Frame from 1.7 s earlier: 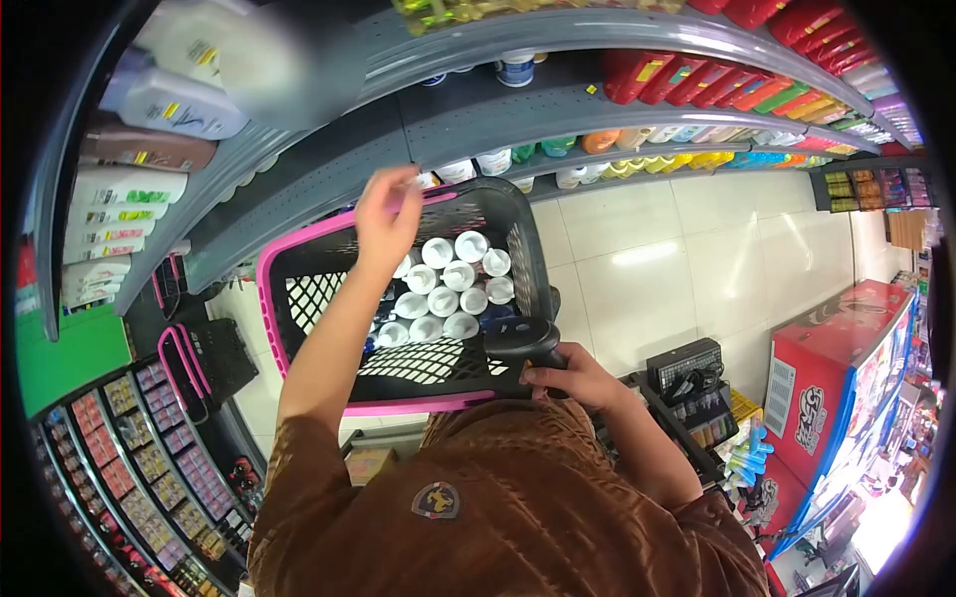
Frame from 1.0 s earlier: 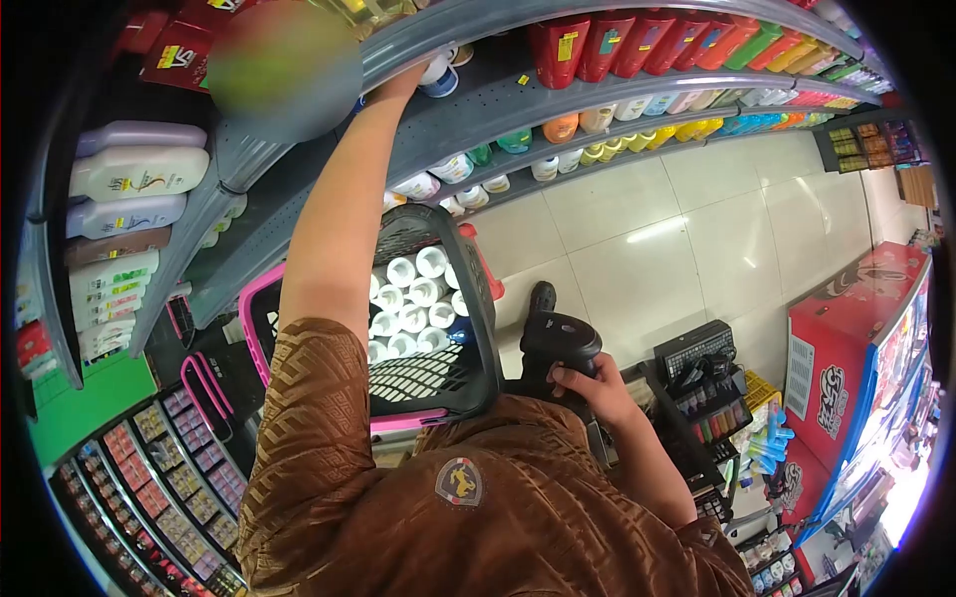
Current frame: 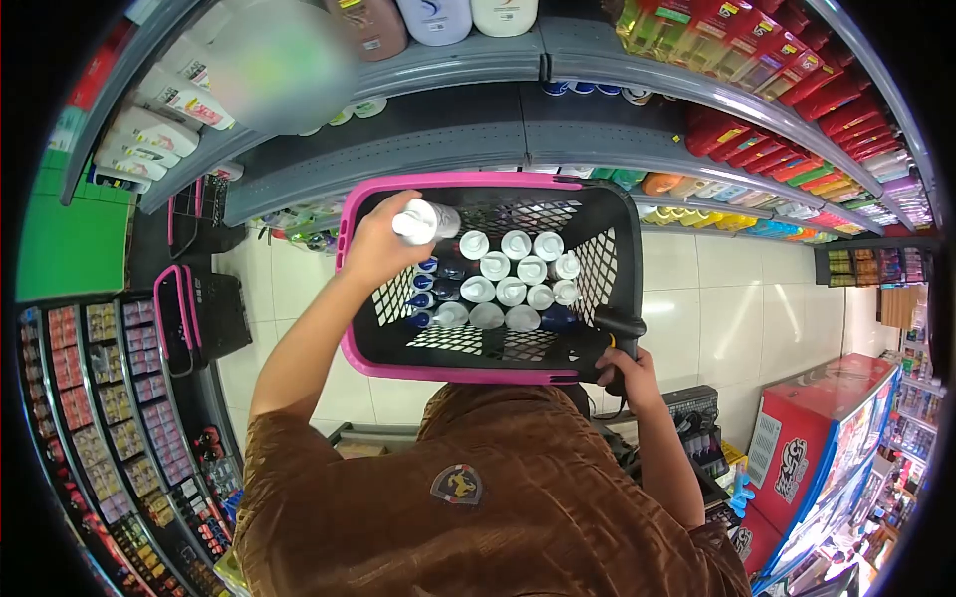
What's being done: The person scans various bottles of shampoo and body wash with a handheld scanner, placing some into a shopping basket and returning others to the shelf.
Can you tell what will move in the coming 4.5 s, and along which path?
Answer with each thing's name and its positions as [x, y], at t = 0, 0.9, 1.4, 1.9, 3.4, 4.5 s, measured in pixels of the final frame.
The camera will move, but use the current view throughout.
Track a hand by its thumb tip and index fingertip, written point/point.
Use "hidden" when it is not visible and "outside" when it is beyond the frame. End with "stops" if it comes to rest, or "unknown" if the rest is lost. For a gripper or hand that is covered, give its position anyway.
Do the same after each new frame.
white bottle with white pump: [426, 222] [448, 243] stops
white bottle with white pump and blue base: hidden hidden hidden hidden [411, 215] [411, 261]
left hand: [429, 253]/[427, 200] [459, 250]/[435, 231] [426, 226]/[423, 223] [578, 80]/[553, 46] [400, 220]/[393, 189] [377, 266]/[375, 252]
right hand: [610, 351]/[607, 355] [606, 349]/[603, 353] [604, 351]/[602, 354] [618, 353]/[617, 352] [615, 336]/[614, 340] [616, 334]/[615, 337]

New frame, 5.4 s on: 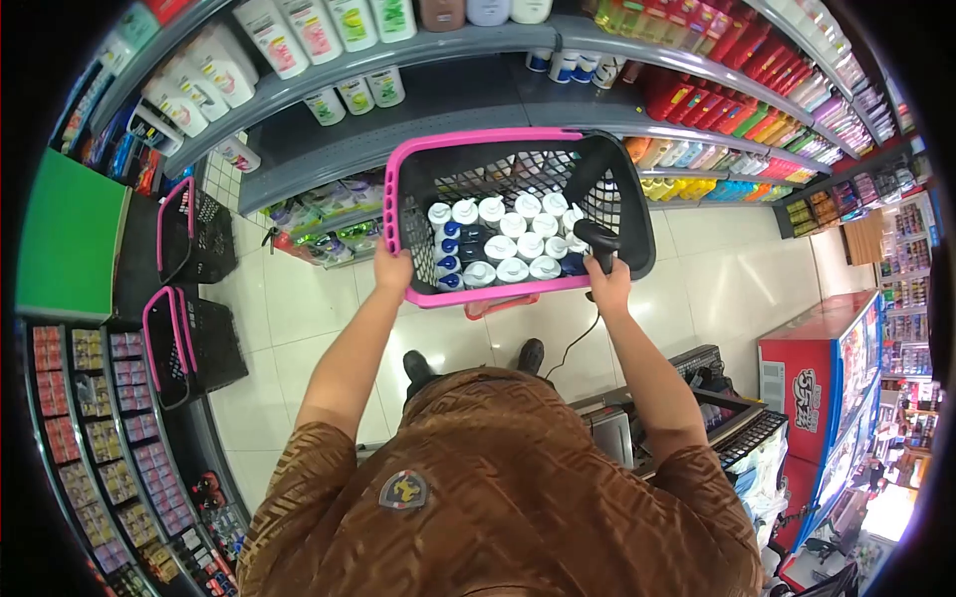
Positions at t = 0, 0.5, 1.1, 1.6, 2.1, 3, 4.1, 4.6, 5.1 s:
black handheld barcode scanner: [597, 243] [658, 224] [642, 171] [629, 158] [628, 159] [538, 230] [514, 244] [510, 246] [524, 239]
left hand: [406, 250]/[395, 233] [405, 252]/[391, 232] [401, 250]/[386, 234] [409, 265]/[390, 250] [405, 260]/[388, 244] [416, 265]/[389, 239] [419, 260]/[388, 231] [419, 260]/[391, 231] [401, 279]/[404, 269]
right hand: [587, 259]/[593, 267] [642, 243]/[649, 244] [631, 190]/[629, 192] [619, 178]/[617, 177] [622, 179]/[619, 177] [552, 250]/[555, 234] [537, 256]/[535, 238] [532, 257]/[530, 240] [537, 251]/[536, 242]

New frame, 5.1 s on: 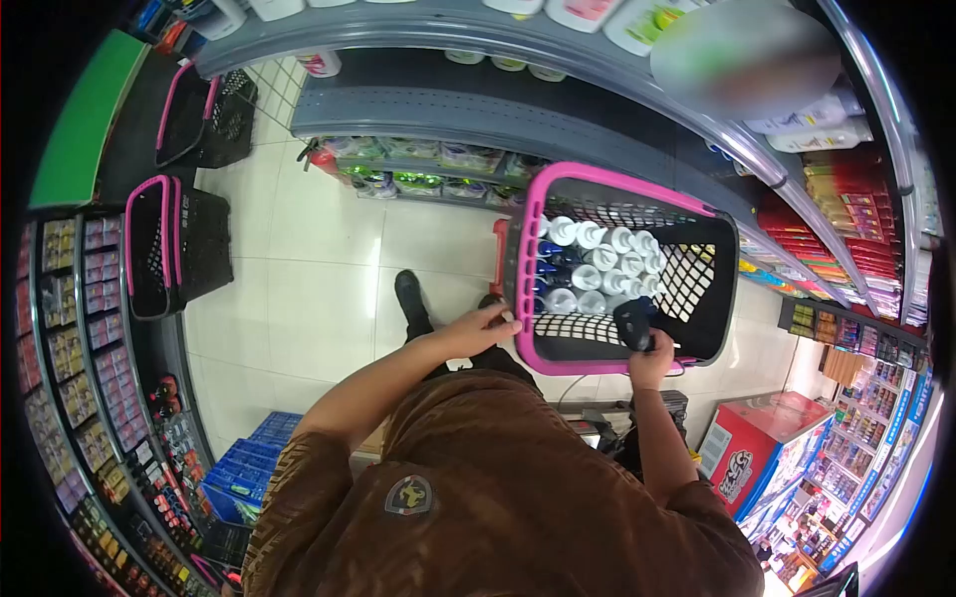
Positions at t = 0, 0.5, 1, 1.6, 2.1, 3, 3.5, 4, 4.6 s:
black handheld barcode scanner: [635, 324] [633, 319] [617, 312] [496, 261] [387, 325] [465, 225] [355, 232] [297, 227] [386, 289]
white bottle with white pump: [589, 234] [577, 229] [565, 225] [565, 225] [565, 225] [565, 225] hidden hidden hidden
white bottle with white pump and blue base: [562, 230] [551, 224] [540, 218] stops
white shampoo bottle with blue pump and light blue label: hidden hidden hidden hidden hidden [593, 330] [451, 283] [428, 248] [470, 273]
left hand: [515, 327]/[508, 299] [342, 312]/[333, 307] [433, 268]/[431, 264] [515, 259]/[517, 260] [409, 336]/[407, 325] [486, 261]/[499, 228] [377, 275]/[390, 240] [350, 290]/[349, 235] [397, 356]/[418, 270]
right hand: [642, 342]/[646, 334] [630, 333]/[639, 328] [626, 335]/[635, 324] [573, 330]/[576, 307] [527, 300]/[528, 298] [665, 381]/[659, 409] [561, 277]/[547, 298] [508, 268]/[513, 235] [488, 293]/[447, 226]

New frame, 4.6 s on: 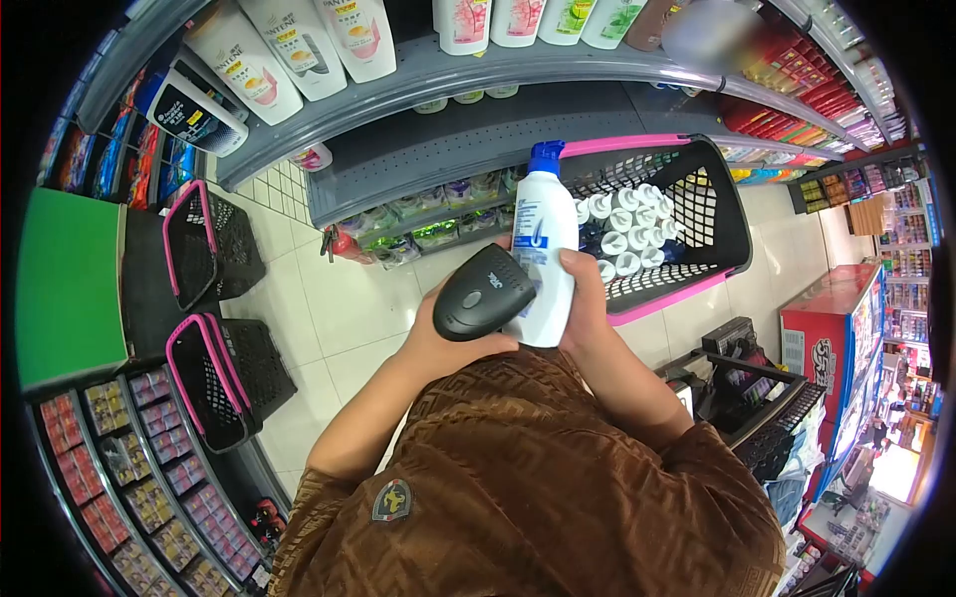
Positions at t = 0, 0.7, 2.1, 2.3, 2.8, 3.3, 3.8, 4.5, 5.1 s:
black handheld barcode scanner: [482, 294] [523, 255] [602, 285] [571, 225] [603, 218] [628, 214] [586, 230] [567, 234] [575, 233]
white shampoo bottle with blue pump and light blue label: [544, 251] [624, 233] [681, 241] [680, 238] [626, 276] [521, 267] [390, 243] [311, 181] [319, 181]
left hand: [513, 343]/[501, 270] [543, 281]/[540, 262] [606, 315]/[604, 269] [597, 263]/[550, 207] [662, 309]/[623, 227] [503, 238]/[530, 239] [397, 231]/[382, 220] [322, 186]/[310, 177] [318, 167]/[299, 152]
right hand: [565, 254]/[508, 229] [670, 221]/[595, 207] [723, 226]/[661, 208] [720, 216]/[657, 194] [647, 251]/[615, 232] [626, 242]/[643, 230] [579, 254]/[581, 244] [562, 258]/[576, 240] [562, 258]/[576, 239]

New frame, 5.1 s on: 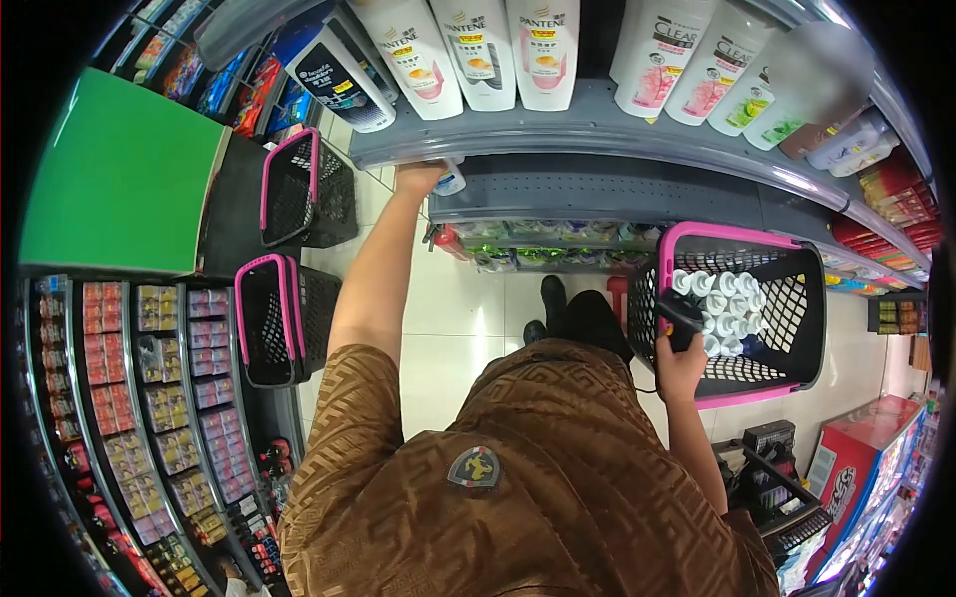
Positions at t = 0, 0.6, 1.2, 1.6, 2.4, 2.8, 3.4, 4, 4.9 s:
black handheld barcode scanner: [680, 316] [730, 332] [746, 354] [771, 377] [793, 379] [763, 337] [709, 316] [717, 332] [765, 373]
white shampoo bottle with blue pump and green label: [687, 336] [687, 336] [687, 336] [687, 336] [732, 354] [770, 370] [653, 298] [632, 286] [725, 352]
left hand: [450, 164]/[433, 142] [449, 142]/[429, 126] [445, 154]/[418, 142] [670, 278]/[677, 269] [706, 372]/[705, 350] [780, 332]/[774, 311] [615, 216]/[620, 208] [611, 259]/[653, 266] [704, 327]/[728, 326]
right hand: [661, 336]/[678, 322] [706, 335]/[717, 334] [721, 360]/[731, 359] [752, 382]/[758, 381] [775, 391]/[781, 385] [767, 343]/[751, 352] [692, 348]/[659, 325] [701, 355]/[701, 336] [755, 396]/[766, 371]

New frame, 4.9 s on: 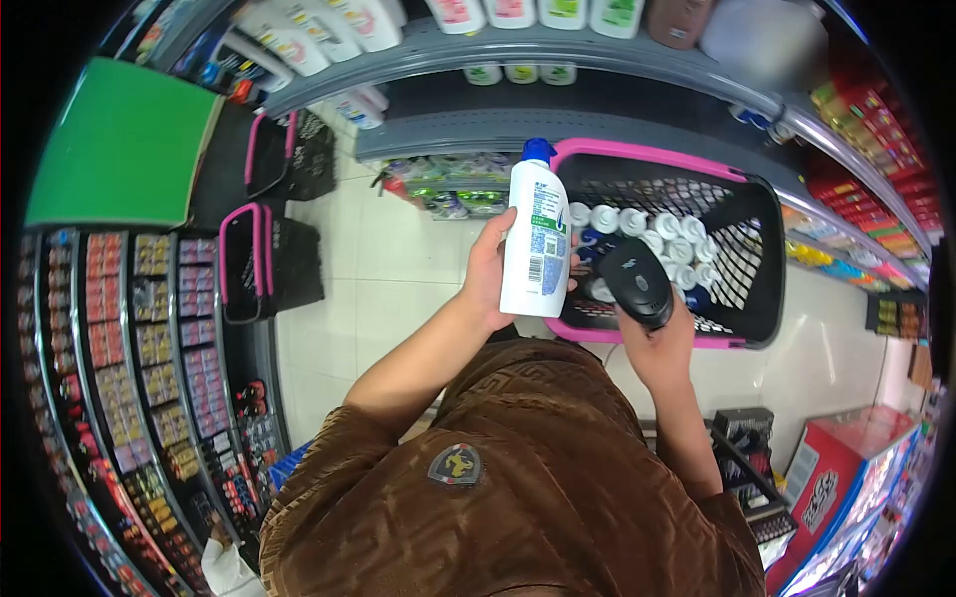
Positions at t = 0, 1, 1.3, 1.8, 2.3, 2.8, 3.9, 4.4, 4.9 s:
black handheld barcode scanner: [638, 284] [602, 289] [603, 292] [605, 292] [607, 293] [676, 290] [697, 275] [719, 291] [725, 320]
white shampoo bottle with blue pump and green label: [536, 234] [341, 120] [342, 117] [340, 117] [358, 123] stops
white shampoo bottle with blue pump and blue label: [582, 253] [582, 253] [582, 253] [582, 253] [582, 253] [582, 253] [625, 268] [675, 283] [698, 262]
left hand: [509, 207]/[567, 217] [365, 123]/[333, 122] [367, 120]/[332, 119] [367, 121]/[331, 119] [410, 188]/[381, 173] [581, 222]/[586, 212] [617, 265]/[618, 245] [674, 174]/[667, 191] [682, 260]/[679, 242]
right hand: [622, 312]/[641, 283] [600, 307]/[617, 285] [599, 306]/[620, 287] [603, 312]/[619, 289] [599, 308]/[622, 287] [667, 306]/[687, 289] [688, 299]/[702, 281] [692, 332]/[694, 296] [697, 346]/[720, 312]

